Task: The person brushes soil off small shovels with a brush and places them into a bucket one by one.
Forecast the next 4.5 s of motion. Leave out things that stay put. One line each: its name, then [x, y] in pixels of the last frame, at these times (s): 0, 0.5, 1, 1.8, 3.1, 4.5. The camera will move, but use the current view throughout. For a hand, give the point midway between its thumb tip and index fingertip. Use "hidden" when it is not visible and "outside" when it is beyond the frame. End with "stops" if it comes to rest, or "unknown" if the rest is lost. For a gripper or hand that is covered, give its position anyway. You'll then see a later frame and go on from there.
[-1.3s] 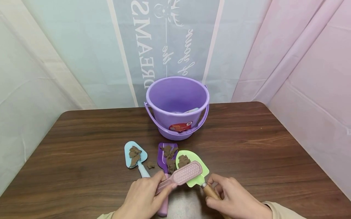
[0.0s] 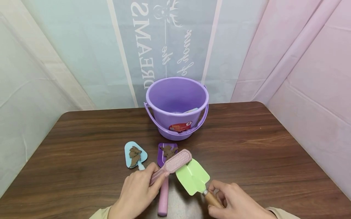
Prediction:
pink scrubbing brush: [166, 168] [161, 164] [175, 185] [173, 179] [158, 161] [177, 182]
left hand: [164, 178] [159, 174] [175, 192] [171, 189] [157, 171] [175, 191]

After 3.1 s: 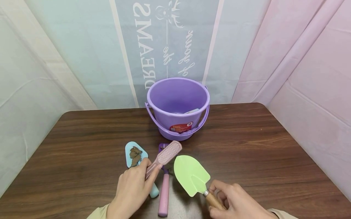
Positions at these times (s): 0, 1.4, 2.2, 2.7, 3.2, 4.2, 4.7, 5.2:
pink scrubbing brush: [159, 161] [178, 182] [159, 162] [159, 165] [174, 189] [172, 181] [163, 166] [166, 175]
green shovel with wooden handle: [201, 189] [201, 187] [201, 190] [202, 186] [202, 179] [201, 184] [201, 186] [201, 181]
left hand: [158, 172] [176, 191] [158, 174] [161, 178] [173, 200] [172, 195] [162, 181] [166, 188]
right hand: [213, 208] [212, 206] [213, 209] [213, 207] [213, 199] [212, 204] [212, 207] [213, 202]

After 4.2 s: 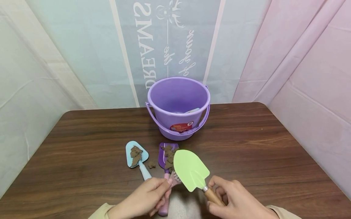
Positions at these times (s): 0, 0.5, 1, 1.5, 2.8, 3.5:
pink scrubbing brush: [172, 181] [163, 166] [167, 175] [179, 192] [162, 166] [155, 176]
green shovel with wooden handle: [201, 183] [201, 186] [201, 181] [199, 180] [201, 192] [200, 157]
left hand: [172, 194] [162, 180] [166, 188] [176, 205] [160, 180] [153, 192]
right hand: [212, 204] [212, 206] [213, 201] [211, 200] [212, 210] [209, 178]

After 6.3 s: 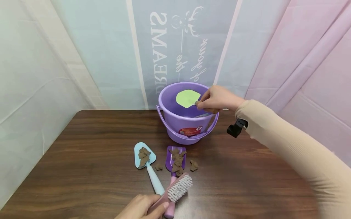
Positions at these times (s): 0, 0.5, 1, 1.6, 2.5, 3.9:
pink scrubbing brush: [169, 195] [169, 196] [169, 196] [168, 197] [169, 198] [158, 184]
green shovel with wooden handle: [195, 103] [190, 105] [190, 110] [190, 114] stops
left hand: [167, 212] [167, 213] [167, 213] [167, 214] [166, 215] [158, 202]
right hand: [203, 108] [197, 109] [196, 113] [199, 114] [195, 113] [195, 156]

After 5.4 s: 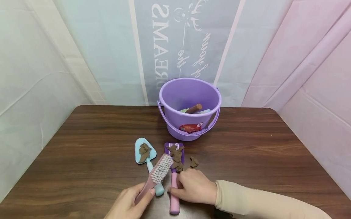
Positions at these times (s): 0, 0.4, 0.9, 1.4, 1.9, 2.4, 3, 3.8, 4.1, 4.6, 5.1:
pink scrubbing brush: [152, 179] [154, 178] [155, 182] [154, 176] [154, 171] [167, 176] [167, 177] [162, 172] [153, 165] [154, 164] [172, 183]
purple shovel with pink handle: [174, 171] [174, 170] [176, 170] [177, 170] [182, 175] [187, 177] [187, 178] [188, 179] [190, 180] [191, 179] [193, 179]
left hand: [155, 195] [156, 196] [155, 198] [154, 194] [151, 183] [165, 188] [166, 191] [161, 185] [153, 177] [155, 177] [172, 196]
right hand: [179, 194] [183, 193] [183, 188] [186, 186] [194, 192] [199, 195] [201, 198] [203, 199] [205, 201] stops

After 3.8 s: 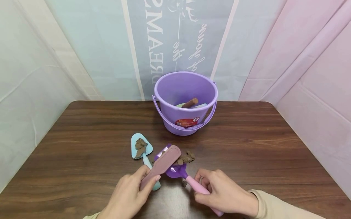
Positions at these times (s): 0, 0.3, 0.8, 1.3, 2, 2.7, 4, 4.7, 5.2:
pink scrubbing brush: [158, 168] [148, 162] [149, 160] [168, 179] [161, 171] [159, 166] [171, 180] [158, 165] [150, 161]
purple shovel with pink handle: [184, 175] [185, 176] [186, 175] [188, 176] [187, 175] [189, 177] [193, 177] stops
left hand: [157, 181] [149, 173] [151, 173] [167, 192] [160, 184] [157, 178] [169, 194] [157, 179] [150, 173]
right hand: [198, 194] [200, 196] [202, 196] [203, 196] [203, 196] [206, 198] [209, 200] [210, 202] [211, 203]

